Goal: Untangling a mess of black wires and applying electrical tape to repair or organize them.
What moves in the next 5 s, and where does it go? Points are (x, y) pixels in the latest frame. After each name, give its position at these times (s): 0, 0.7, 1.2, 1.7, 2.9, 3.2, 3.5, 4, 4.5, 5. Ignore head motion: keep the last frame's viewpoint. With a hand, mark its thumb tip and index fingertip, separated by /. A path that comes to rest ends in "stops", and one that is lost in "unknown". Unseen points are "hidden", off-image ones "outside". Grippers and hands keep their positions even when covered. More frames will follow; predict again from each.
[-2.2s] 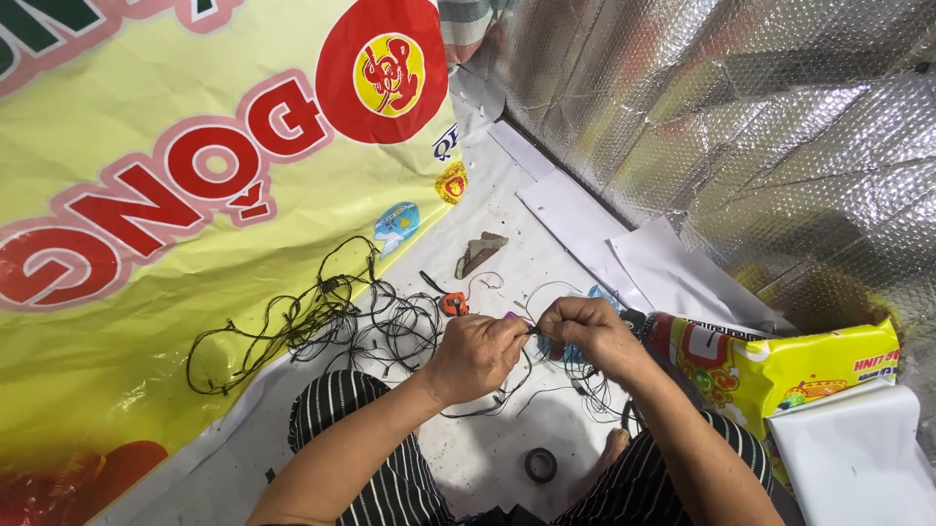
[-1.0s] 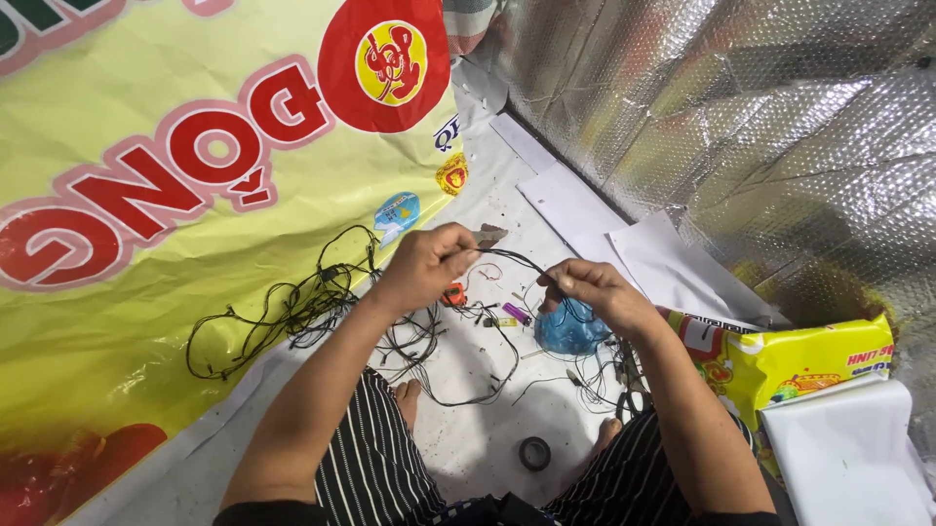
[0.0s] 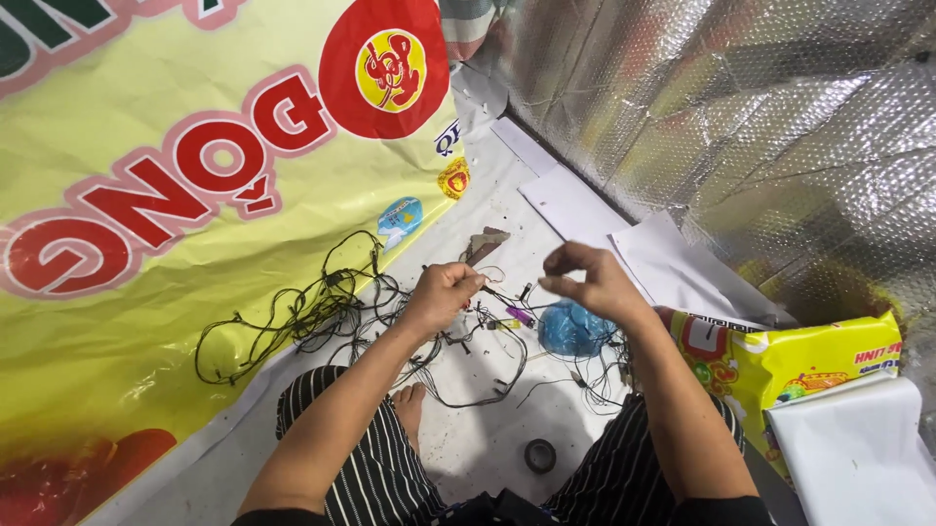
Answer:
tangled black string-light wire: (494, 294) (483, 282) (487, 283) (498, 293) (516, 275) (514, 273) (524, 281) (526, 277) (528, 272) (526, 265)
left hand: (480, 282)/(483, 293) (448, 264)/(451, 257) (440, 267)/(452, 270) (453, 249)/(488, 253) (490, 278)/(498, 297) (488, 278)/(493, 289) (503, 282)/(507, 293) (522, 273)/(526, 287) (525, 270)/(527, 287) (498, 261)/(514, 283)
right hand: (543, 290)/(544, 268) (529, 298)/(522, 300) (542, 283)/(538, 282) (535, 287)/(532, 293) (571, 255)/(568, 262) (570, 262)/(566, 267) (559, 277)/(555, 269) (527, 282)/(527, 279) (536, 278)/(534, 280) (554, 264)/(553, 265)

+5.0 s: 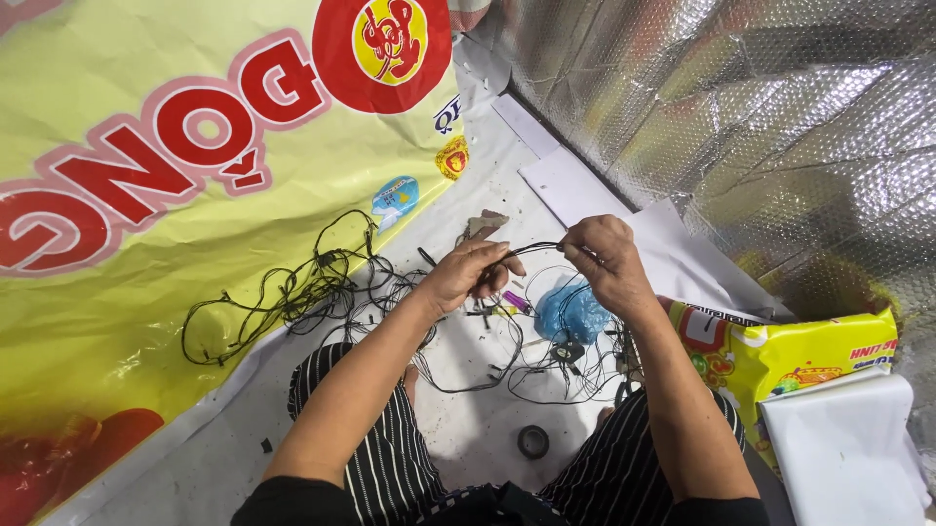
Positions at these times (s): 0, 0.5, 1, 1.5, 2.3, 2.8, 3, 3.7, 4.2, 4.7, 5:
tangled black string-light wire: (532, 247) (534, 258) (529, 268) (530, 266) (481, 188) (517, 224) (473, 204) (381, 174) (395, 165) (381, 195) (393, 174)
left hand: (503, 243)/(519, 265) (519, 263)/(524, 258) (515, 270)/(523, 264) (522, 263)/(527, 276) (452, 191)/(460, 199) (483, 220)/(490, 234) (442, 203)/(449, 212) (239, 177)/(241, 179) (278, 167)/(280, 168) (241, 180)/(241, 179) (285, 172)/(284, 174)
right hand: (561, 248)/(560, 248) (551, 259)/(553, 258) (530, 274)/(532, 264) (531, 264)/(533, 266) (578, 258)/(594, 276) (524, 310)/(538, 274) (548, 300)/(548, 284) (724, 220)/(721, 201) (756, 255)/(753, 264) (720, 248)/(713, 250) (723, 243)/(720, 245)

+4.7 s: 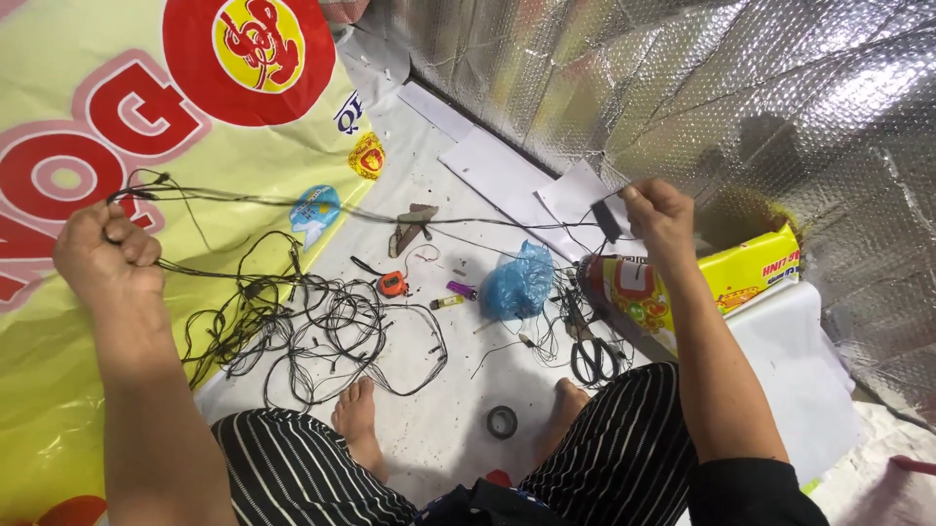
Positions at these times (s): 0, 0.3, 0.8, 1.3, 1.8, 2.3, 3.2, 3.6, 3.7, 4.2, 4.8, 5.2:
tangled black string-light wire: (271, 200) (282, 175) (364, 199) (415, 223) (441, 237) (445, 234) (437, 232) (439, 232) (438, 238) (466, 247) (464, 261) (469, 267)
black electrical tape roll: (502, 422) (502, 422) (502, 422) (502, 422) (502, 422) (508, 409) (466, 284) (450, 265) (449, 264) (430, 288) (439, 307) (441, 307)
left hand: (105, 212)/(104, 211) (154, 194)/(152, 196) (302, 205)/(307, 211) (381, 228)/(390, 236) (421, 238)/(427, 249) (428, 238)/(432, 254) (420, 233)/(428, 243) (435, 242)/(442, 230) (444, 244)/(451, 229) (456, 268)/(461, 247) (458, 291)/(471, 272) (456, 295)/(471, 274)
right hand: (630, 191)/(624, 194) (635, 185)/(633, 187) (640, 198)/(647, 194) (619, 225)/(628, 202) (561, 300)/(559, 293) (527, 430)/(524, 413) (497, 311)/(493, 293) (478, 281)/(473, 270) (477, 282)/(472, 269) (463, 312)/(456, 293) (483, 317)/(475, 285) (482, 316)/(473, 295)

